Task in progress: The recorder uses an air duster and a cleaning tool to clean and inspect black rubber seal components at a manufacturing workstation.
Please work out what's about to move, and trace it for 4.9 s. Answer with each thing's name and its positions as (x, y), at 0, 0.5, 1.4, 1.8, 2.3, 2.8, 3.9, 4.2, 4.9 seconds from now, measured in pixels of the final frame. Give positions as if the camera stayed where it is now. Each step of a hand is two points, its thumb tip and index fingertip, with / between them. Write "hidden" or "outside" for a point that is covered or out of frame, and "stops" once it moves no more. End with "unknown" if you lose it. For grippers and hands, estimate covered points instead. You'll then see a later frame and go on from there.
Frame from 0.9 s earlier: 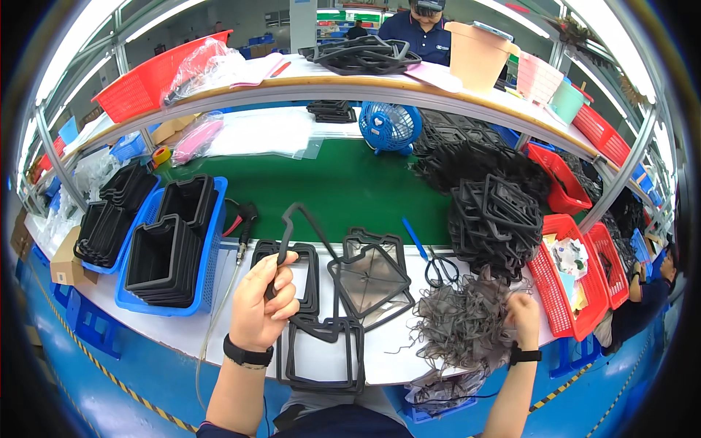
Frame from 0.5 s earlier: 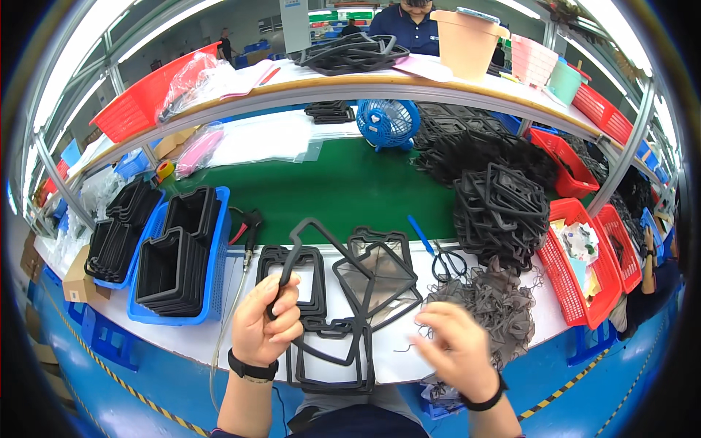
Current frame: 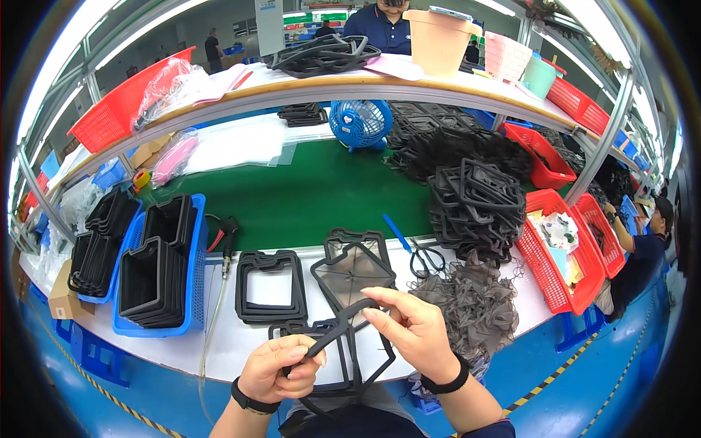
black rubber seal frame: (337, 357) (345, 369) (318, 335) (306, 317) (300, 316) (304, 303) (314, 361) stops
black rubber seal frame: (353, 277) (353, 277) (353, 277) (353, 277) (353, 277) (353, 277) (356, 265) (328, 314) (337, 339)
right hand: (367, 319)/(370, 290) (410, 322)/(389, 313) (414, 338)/(407, 317) (333, 394)/(342, 366) (329, 382)/(324, 365) (348, 304)/(338, 298) (399, 263)/(390, 249) (380, 352)/(363, 338) (350, 356)/(343, 348)

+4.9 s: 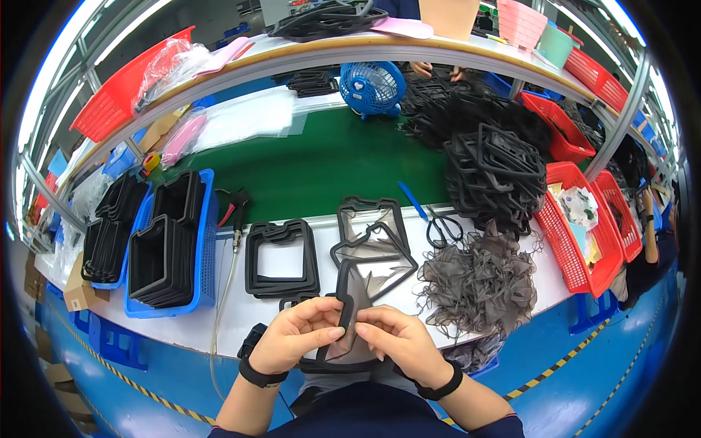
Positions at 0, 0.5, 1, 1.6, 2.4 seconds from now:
black rubber seal frame: (345, 312) (353, 314) (356, 318) (349, 316) (224, 317)
thin gray rubber membrane: hidden hidden hidden (361, 300) (502, 258)
left hand: (333, 330)/(343, 302) (341, 332)/(345, 304) (345, 329)/(344, 303) (343, 330)/(337, 309) (237, 290)/(253, 290)
right hand: (360, 330)/(353, 322) (360, 322)/(352, 320) (360, 320)/(356, 320) (364, 312)/(369, 306) (518, 264)/(522, 262)

